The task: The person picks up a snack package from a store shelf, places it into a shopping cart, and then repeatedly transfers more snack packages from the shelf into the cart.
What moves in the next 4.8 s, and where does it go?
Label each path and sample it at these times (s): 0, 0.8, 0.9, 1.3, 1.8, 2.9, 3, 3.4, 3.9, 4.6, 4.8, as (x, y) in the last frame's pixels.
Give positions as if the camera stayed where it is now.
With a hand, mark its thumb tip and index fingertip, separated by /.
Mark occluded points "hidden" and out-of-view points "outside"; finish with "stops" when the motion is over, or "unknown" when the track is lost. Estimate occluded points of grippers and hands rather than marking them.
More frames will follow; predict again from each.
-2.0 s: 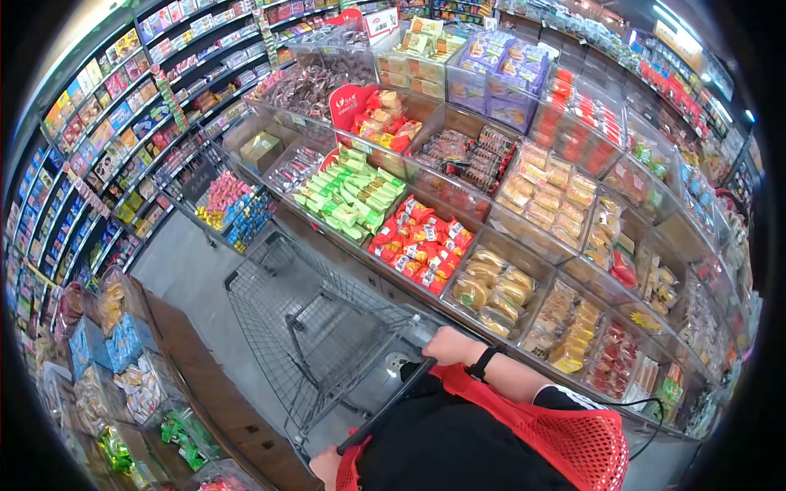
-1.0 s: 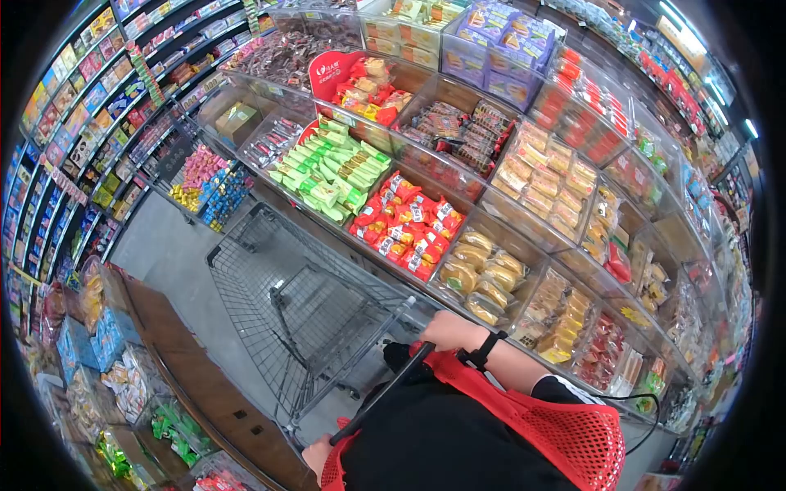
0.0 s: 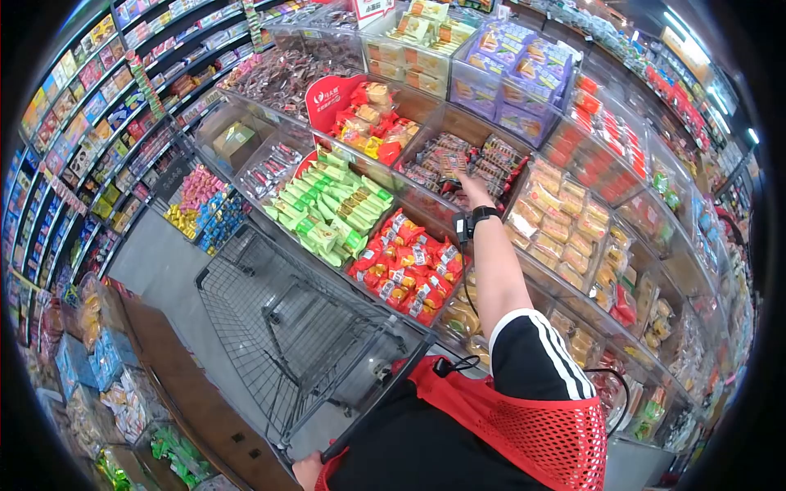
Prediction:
gray wire shopping cart: (301, 329) (295, 330) (295, 330) (292, 324) (286, 328) (284, 332) (284, 332) (284, 332) (279, 328) (280, 326) (266, 326)
clear dark biscuit pack with red ends: (457, 171) (384, 292) (377, 303) (356, 320) (325, 343) (328, 370) (323, 341) (292, 316) (336, 294) (344, 312) (324, 315)
left hand: (325, 457)/(318, 460) (330, 450)/(316, 453) (327, 451)/(316, 453) (325, 453)/(315, 453) (326, 455)/(314, 446) (327, 397)/(321, 389) (322, 407)/(315, 400) (304, 414)/(294, 405) (300, 406)/(295, 408) (242, 343)/(237, 341) (242, 381)/(238, 378)
right hand: (455, 171)/(463, 179) (412, 262)/(405, 250) (404, 270)/(396, 259) (379, 287)/(375, 276) (346, 310)/(340, 301) (343, 355)/(336, 336) (342, 328)/(339, 308) (314, 298)/(311, 285) (360, 283)/(356, 277) (363, 297)/(359, 290) (347, 302)/(344, 288)

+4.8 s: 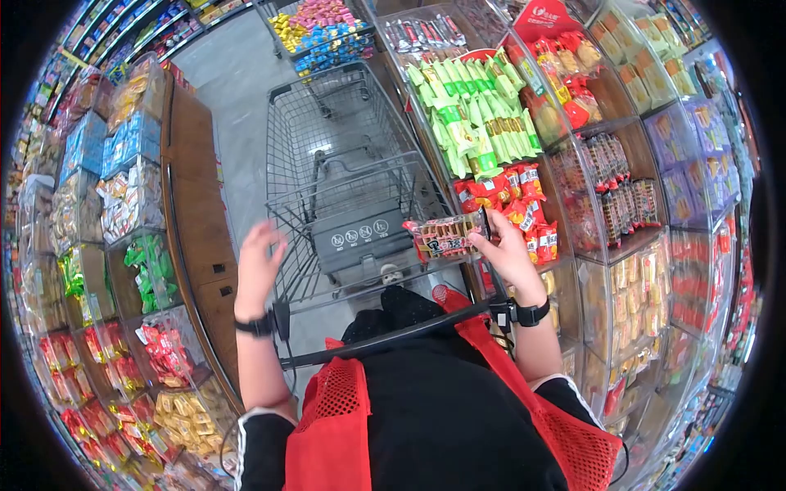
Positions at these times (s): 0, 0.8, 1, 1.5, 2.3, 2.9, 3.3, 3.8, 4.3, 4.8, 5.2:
gray wire shopping cart: (351, 196) (336, 219) (339, 214) (333, 207) (364, 207) (332, 195) (344, 182) (347, 189) (342, 198) (327, 200) (308, 193)
clear dark biscuit pack with red ends: (446, 237) (395, 251) (397, 246) (383, 236) (388, 243) (378, 238) (393, 240) (471, 265) (434, 261) (346, 227) (328, 227)
left hand: (283, 246)/(280, 240) (301, 352)/(300, 360) (301, 351)/(300, 359) (301, 351)/(300, 357) (310, 347)/(305, 357) (296, 339)/(294, 342) (300, 213)/(282, 178) (317, 262)/(317, 257) (329, 304)/(330, 298) (299, 347)/(289, 337) (309, 349)/(309, 355)
right hand: (472, 235)/(475, 216) (411, 239)/(417, 229) (414, 233)/(421, 225) (397, 225)/(411, 226) (508, 229)/(507, 216) (401, 242)/(380, 222) (416, 259)/(397, 222) (470, 304)/(477, 245) (438, 304)/(440, 237) (370, 245)/(365, 217) (344, 231)/(335, 216)

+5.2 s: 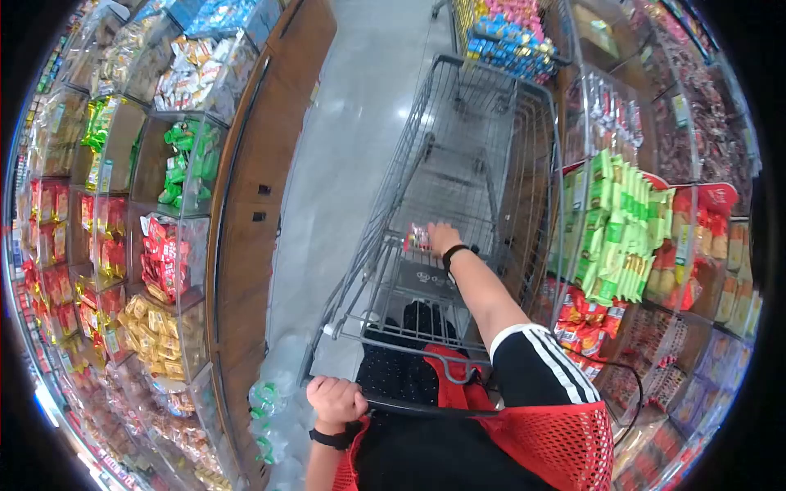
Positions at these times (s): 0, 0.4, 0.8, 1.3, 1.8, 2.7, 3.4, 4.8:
gray wire shopping cart: (445, 215) (473, 212) (499, 237) (497, 242) (493, 242) (453, 192) (447, 164) (478, 208)
clear dark biscuit pack with red ends: (420, 238) (426, 223) (426, 223) (426, 223) (426, 223) (426, 223) hidden hidden
small red snack bag: hidden hidden hidden hidden (598, 358) (435, 242) (419, 204) (426, 248)
left hand: (357, 390)/(353, 394) (357, 383)/(353, 387) (356, 378)/(350, 381) (411, 371)/(389, 365) (408, 369)/(387, 367) (364, 355)/(350, 363) (362, 348)/(346, 356) (364, 347)/(350, 346)
right hand: (433, 252)/(432, 230) (459, 247)/(456, 237) (597, 310)/(601, 294) (569, 425)/(579, 415) (583, 356)/(596, 345) (449, 256)/(453, 236) (453, 217)/(446, 206) (562, 346)/(575, 343)

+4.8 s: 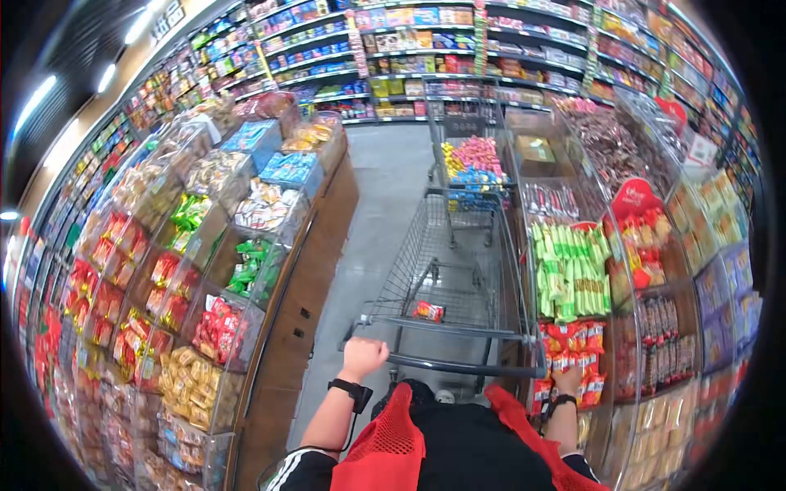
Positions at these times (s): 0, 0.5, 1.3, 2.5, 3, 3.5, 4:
gray wire shopping cart: (452, 277) (448, 291) (430, 293) (456, 298) (456, 303) (450, 303) (449, 306)
small red snack bag: (567, 361) (582, 352) (416, 321) (404, 321) stops
left hand: (385, 346)/(376, 351) (386, 368)/(375, 377) (388, 385)/(372, 393) (388, 358)/(376, 360) (382, 369)/(372, 371) (371, 379)/(359, 381) (369, 379)/(357, 380)
right hand: (555, 373)/(568, 369) (574, 359)/(586, 355) (423, 319)/(430, 319) (590, 346)/(589, 343) (547, 395)/(549, 393) (536, 397)/(553, 392) (537, 395)/(556, 391)

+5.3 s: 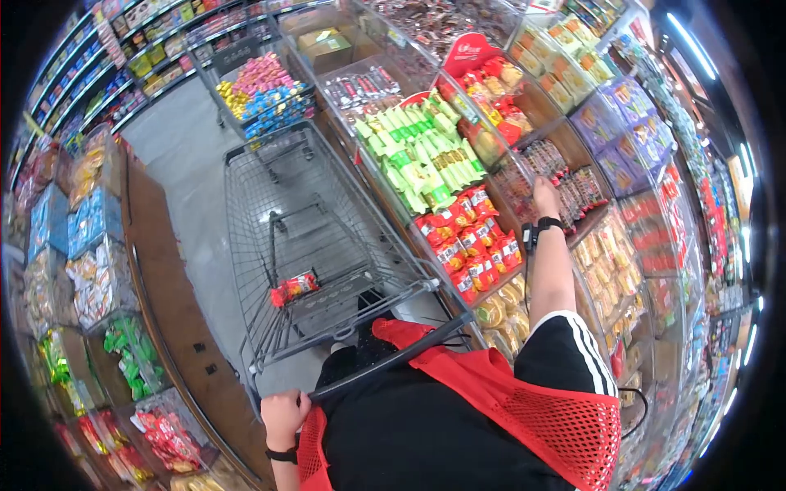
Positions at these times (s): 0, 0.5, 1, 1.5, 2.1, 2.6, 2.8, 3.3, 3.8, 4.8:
gray wire shopping cart: (313, 245) (298, 248) (298, 248) (298, 248) (298, 248) (298, 248) (298, 248) (298, 248) (297, 249) (294, 258)
clear dark biscuit pack with red ends: (542, 178) (542, 178) (542, 178) (542, 178) (542, 178) (544, 174) (545, 172) (572, 190) (329, 269) (330, 263)
left hand: (303, 395)/(296, 402) outside outside unknown
right hand: (539, 178)/(539, 180) (541, 179)/(541, 185) (541, 180)/(539, 185) (540, 179)/(540, 184) (539, 177)/(539, 181) (538, 178)/(537, 172) (541, 179)/(539, 173) (578, 180)/(582, 174) (340, 249)/(339, 248) (333, 236)/(335, 236)

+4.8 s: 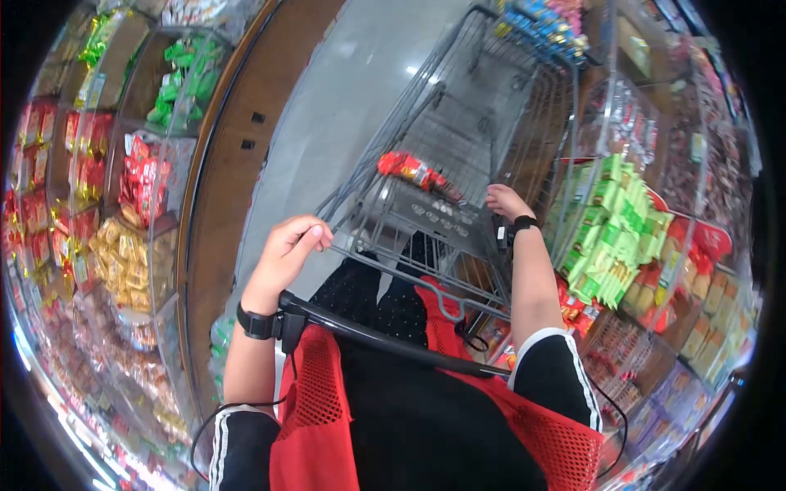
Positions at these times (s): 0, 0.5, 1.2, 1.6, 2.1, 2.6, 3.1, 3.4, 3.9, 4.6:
gray wire shopping cart: (442, 166) (495, 200) (494, 183) (485, 172) (472, 157) (469, 147) (474, 140) (475, 140) (472, 137) (484, 158)
clear dark biscuit pack with red ends: (450, 193) (450, 193) (450, 193) (450, 193) (450, 193) (450, 193) (450, 193) (450, 193) (447, 182) (480, 190)
clear dark biscuit pack with red ends: hidden hidden (607, 393) (623, 400) (545, 218) (481, 206) (482, 197) (479, 192) (491, 193) hidden
left hand: (320, 228)/(328, 239) (308, 268)/(317, 280) (399, 233)/(400, 245) (396, 220)/(400, 235) (400, 219)/(406, 236) (396, 210)/(403, 224) (403, 199)/(406, 215) (404, 198)/(406, 213) (408, 198)/(401, 219) (424, 240)/(420, 240)
right hand: (489, 189)/(486, 188) (609, 367)/(612, 356) (594, 394)/(604, 393) (611, 403)/(615, 407) (552, 238)/(566, 219) (492, 210)/(491, 203) (499, 196)/(493, 185) (487, 186)/(488, 187) (451, 194)/(449, 176) (505, 199)/(508, 195)

